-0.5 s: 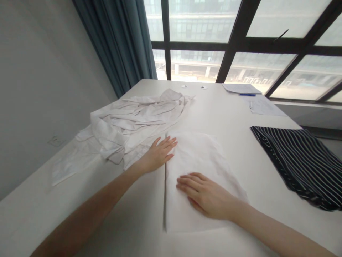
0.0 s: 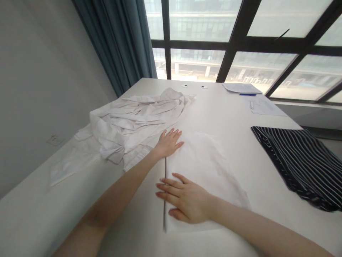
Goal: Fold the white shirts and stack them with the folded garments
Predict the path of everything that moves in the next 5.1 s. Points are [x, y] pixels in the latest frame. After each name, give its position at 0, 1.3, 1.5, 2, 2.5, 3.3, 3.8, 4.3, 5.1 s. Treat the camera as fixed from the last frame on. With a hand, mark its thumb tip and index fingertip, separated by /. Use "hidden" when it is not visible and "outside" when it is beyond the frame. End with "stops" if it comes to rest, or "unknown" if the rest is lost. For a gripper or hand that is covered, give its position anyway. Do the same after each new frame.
left hand: [182, 141]/[182, 132] [183, 138]/[186, 132] [183, 136]/[185, 131] [182, 136]/[184, 131] [181, 135]/[181, 129] [177, 133]/[178, 132] [174, 131]/[178, 130] [174, 131]/[178, 130] [176, 133]/[180, 131]
right hand: [169, 216]/[157, 196] [169, 211]/[161, 184] [170, 220]/[160, 191] [172, 253]/[156, 216] outside/[157, 240] [207, 143]/[205, 136] [214, 140]/[214, 133] [215, 140]/[214, 132] [216, 137]/[218, 132]

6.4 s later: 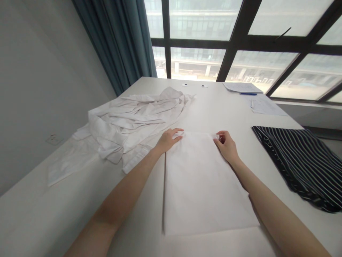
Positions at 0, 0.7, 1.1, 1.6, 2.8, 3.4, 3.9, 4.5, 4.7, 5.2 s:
folded white shirt: [201, 177] [202, 177] [202, 177] [202, 177] [201, 177] [194, 175] [202, 180] [209, 167] stops
left hand: [181, 137]/[183, 131] [180, 136]/[182, 131] [178, 134]/[182, 130] [174, 132]/[180, 128] [198, 152]/[192, 138] [198, 147]/[199, 134] [192, 193]/[194, 170] [182, 153]/[183, 141] [178, 173]/[184, 160] [177, 196]/[185, 180]
right hand: [215, 139]/[217, 135] [215, 137]/[217, 140] [218, 135]/[221, 137] [220, 135]/[224, 134] [210, 143]/[203, 137] [216, 155]/[217, 143] [234, 177]/[237, 158] [201, 197]/[193, 178] [203, 195]/[193, 178] [206, 196]/[199, 191]

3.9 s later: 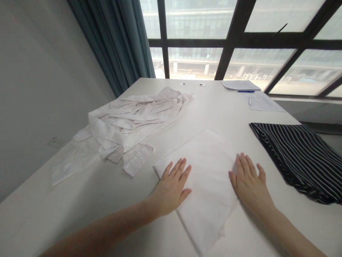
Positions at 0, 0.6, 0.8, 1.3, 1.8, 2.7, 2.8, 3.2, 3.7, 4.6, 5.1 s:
folded white shirt: [200, 176] [207, 163] [207, 162] stops
left hand: [191, 189]/[193, 167] [181, 151]/[182, 139] [177, 170]/[183, 158] [176, 192]/[184, 177] [175, 185]/[181, 186] [174, 188]/[181, 186] [172, 187]/[179, 184] [163, 159]/[166, 151] [167, 159]/[168, 153] [169, 166]/[172, 162] [174, 176]/[177, 174]
right hand: [231, 172]/[234, 154] [200, 193]/[191, 175] [201, 191]/[192, 175] [205, 191]/[197, 186] [202, 192]/[201, 193] [206, 190]/[207, 192] [204, 191]/[206, 192] [205, 191]/[204, 189] [204, 189]/[197, 183] [204, 193]/[199, 196] [200, 196]/[197, 193]

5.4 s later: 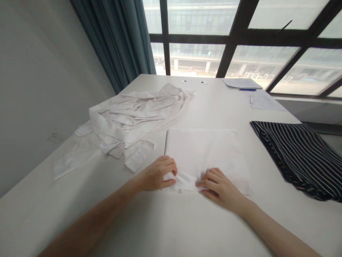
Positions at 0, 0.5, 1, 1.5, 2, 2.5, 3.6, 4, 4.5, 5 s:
folded white shirt: [205, 158] [205, 158] [205, 158] [205, 158] [205, 158] [205, 158] [206, 158] [205, 158] [201, 162] [203, 177]
left hand: [174, 179]/[175, 176] [162, 172]/[175, 175] [172, 181]/[165, 179] [181, 185]/[185, 177] [179, 190]/[194, 190] [185, 196]/[198, 188] [186, 195]/[198, 186] [183, 183]/[195, 173] [184, 160]/[183, 147] [187, 165]/[194, 150]
right hand: [201, 191]/[197, 188] [203, 189]/[197, 185] [203, 190]/[197, 186] [201, 191]/[199, 190] [224, 185]/[224, 190] [244, 192]/[242, 190] [214, 194]/[211, 195] [222, 193]/[227, 199] [201, 243]/[201, 244] [215, 159]/[208, 156]

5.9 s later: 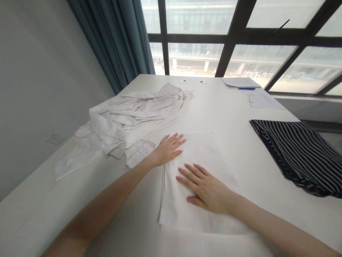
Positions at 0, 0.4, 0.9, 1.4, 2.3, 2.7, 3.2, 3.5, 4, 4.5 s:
left hand: [181, 150]/[185, 141] [181, 150]/[186, 142] [180, 152]/[184, 144] [190, 183]/[194, 163] [168, 168]/[167, 155] [167, 168]/[164, 173] [165, 174]/[173, 170] [165, 184]/[187, 176] [174, 186]/[188, 176] [168, 158]/[160, 141]
right hand: [188, 202]/[177, 179] [184, 237]/[166, 210] [206, 147]/[201, 139] [203, 149]/[199, 139] [206, 139]/[205, 132] [210, 137]/[206, 132] [210, 138]/[206, 133] [213, 137]/[212, 128] [214, 136]/[211, 136] [215, 140]/[211, 135]

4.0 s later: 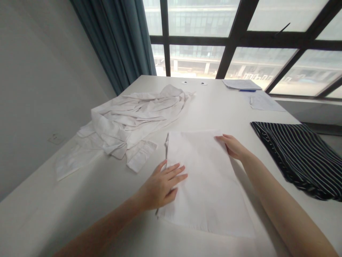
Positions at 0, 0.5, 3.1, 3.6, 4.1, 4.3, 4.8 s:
folded white shirt: [200, 176] [203, 176] [305, 156] [313, 157] [307, 155] stops
crumpled white shirt: [134, 122] [134, 122] [134, 122] [134, 122] [134, 122] [128, 124] [126, 122]
left hand: [174, 187]/[189, 177] [169, 159]/[161, 142] [198, 158]/[207, 155] [201, 169]/[211, 167] [146, 124]/[146, 116] [138, 122]/[139, 120] [152, 116]/[150, 119]
right hand: [215, 138]/[212, 137] [216, 141]/[212, 136] [313, 141]/[324, 137] [254, 143]/[259, 136] [194, 147]/[189, 141] [195, 147]/[190, 142] [197, 145]/[194, 137]

